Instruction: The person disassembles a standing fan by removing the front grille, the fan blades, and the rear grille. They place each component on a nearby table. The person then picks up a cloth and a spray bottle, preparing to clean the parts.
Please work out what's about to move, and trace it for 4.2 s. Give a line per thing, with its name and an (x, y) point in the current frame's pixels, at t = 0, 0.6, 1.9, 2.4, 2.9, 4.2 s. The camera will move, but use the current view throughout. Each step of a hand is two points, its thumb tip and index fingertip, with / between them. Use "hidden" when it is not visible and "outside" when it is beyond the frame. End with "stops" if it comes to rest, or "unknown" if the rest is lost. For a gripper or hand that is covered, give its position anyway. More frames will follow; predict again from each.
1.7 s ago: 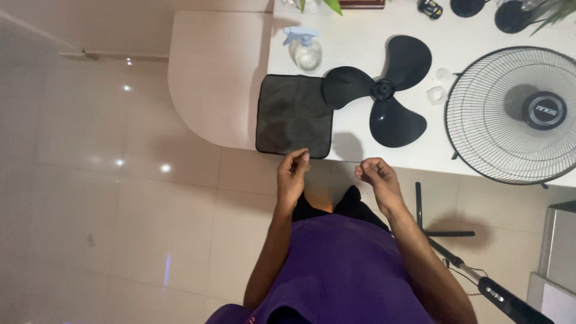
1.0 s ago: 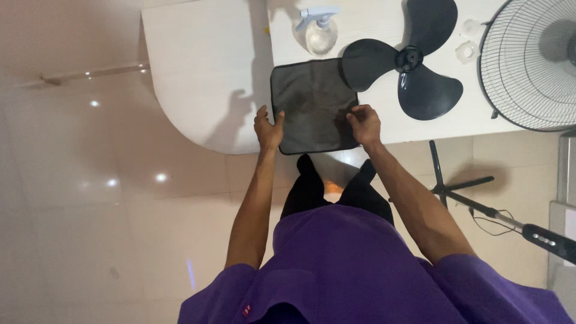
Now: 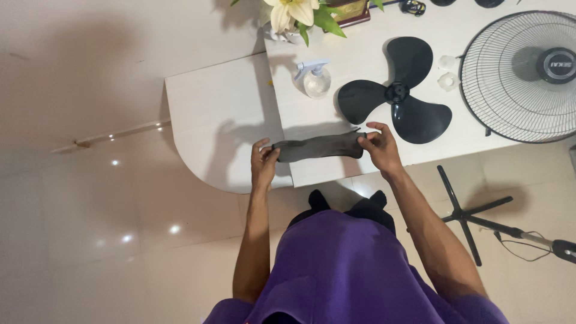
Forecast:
dark gray cloth: (318, 147) (375, 126) (355, 147) (350, 149) (357, 152) (360, 154)
left hand: (279, 151)/(271, 141) (310, 125)/(307, 119) (331, 146)/(320, 135) (351, 163)/(328, 141) (355, 166)/(330, 141) (341, 155)/(330, 136)
right hand: (361, 141)/(366, 129) (427, 127)/(431, 114) (370, 144)/(376, 132) (362, 147)/(378, 126) (373, 147)/(390, 130) (378, 155)/(394, 138)

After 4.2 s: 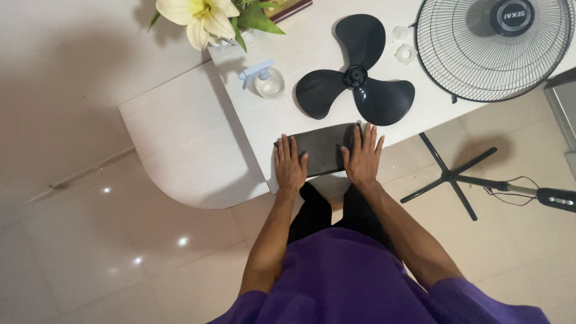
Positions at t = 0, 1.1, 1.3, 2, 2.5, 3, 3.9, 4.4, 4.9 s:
dark gray cloth: (323, 150) (302, 149) (305, 142) (301, 142) (302, 141) (306, 138) (305, 158) stops
left hand: (306, 154)/(291, 137) (294, 177)/(297, 171) (296, 173)/(300, 167) (290, 165)/(285, 170) (297, 161)/(286, 150) (306, 168)/(287, 150) (281, 138)/(280, 132) (280, 147)/(282, 141) (284, 166)/(286, 155)
right hand: (341, 148)/(354, 128) (309, 171)/(310, 146) (316, 190)/(314, 167) (317, 160)/(323, 153) (314, 161)/(319, 144) (313, 176)/(314, 150) (301, 143)/(292, 120) (314, 132)/(309, 128) (315, 154)/(310, 144)

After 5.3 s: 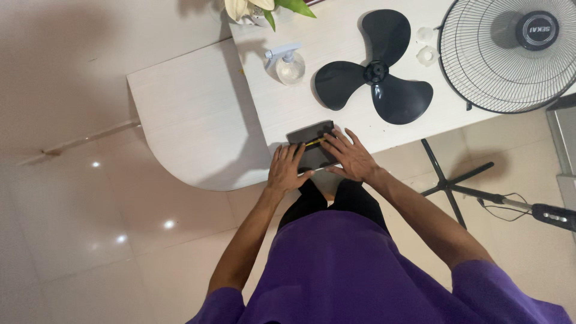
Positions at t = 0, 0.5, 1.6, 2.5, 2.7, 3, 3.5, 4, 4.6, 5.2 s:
dark gray cloth: (312, 147) (309, 153) (308, 142) (316, 139) (318, 140) (318, 147) (319, 150) (313, 166) (252, 164) (252, 164)
clear spray bottle with pale blue trigger: (289, 66) (289, 66) (289, 66) (289, 66) (289, 66) (289, 66) (289, 66) (289, 66) (289, 66) (252, 79)
left hand: (312, 171)/(302, 145) (308, 187)/(301, 150) (292, 136)/(287, 141) (319, 149)/(307, 130) (314, 142)/(308, 129) (315, 146)/(310, 136) (317, 153)/(309, 149) (313, 174)/(306, 154) (241, 169)/(249, 156) (237, 165)/(248, 154)
right hand: (325, 167)/(323, 140) (329, 177)/(318, 148) (324, 134)/(329, 124) (316, 152)/(324, 126) (320, 152)/(327, 126) (328, 147)/(328, 129) (334, 136)/(351, 116) (304, 142)/(301, 136) (268, 96)/(277, 77) (266, 79)/(265, 66)

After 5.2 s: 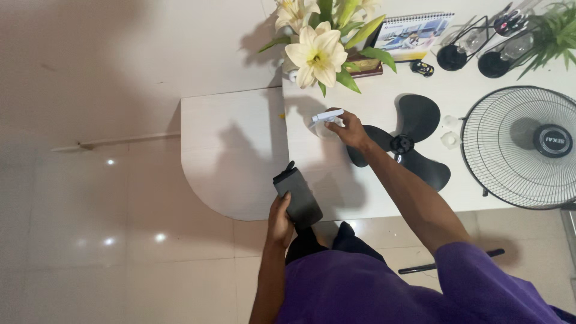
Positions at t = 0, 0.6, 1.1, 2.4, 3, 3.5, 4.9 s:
dark gray cloth: (298, 197) (333, 183) (395, 181) (417, 178) (416, 165) (417, 171) (421, 174)
clear spray bottle with pale blue trigger: (328, 125) (471, 194) (540, 292) outside outside outside outside
left hand: (286, 194)/(295, 186) (322, 174)/(337, 168) (381, 171)/(393, 161) (400, 173)/(413, 159) (395, 163)/(407, 143) (395, 162)/(416, 149) (399, 169)/(413, 152)
right hand: (327, 125)/(328, 113) (391, 176)/(405, 167) (465, 253)/(472, 227) (451, 255)/(445, 242) (436, 258)/(437, 246) (452, 260)/(448, 249) (458, 259)/(457, 250)

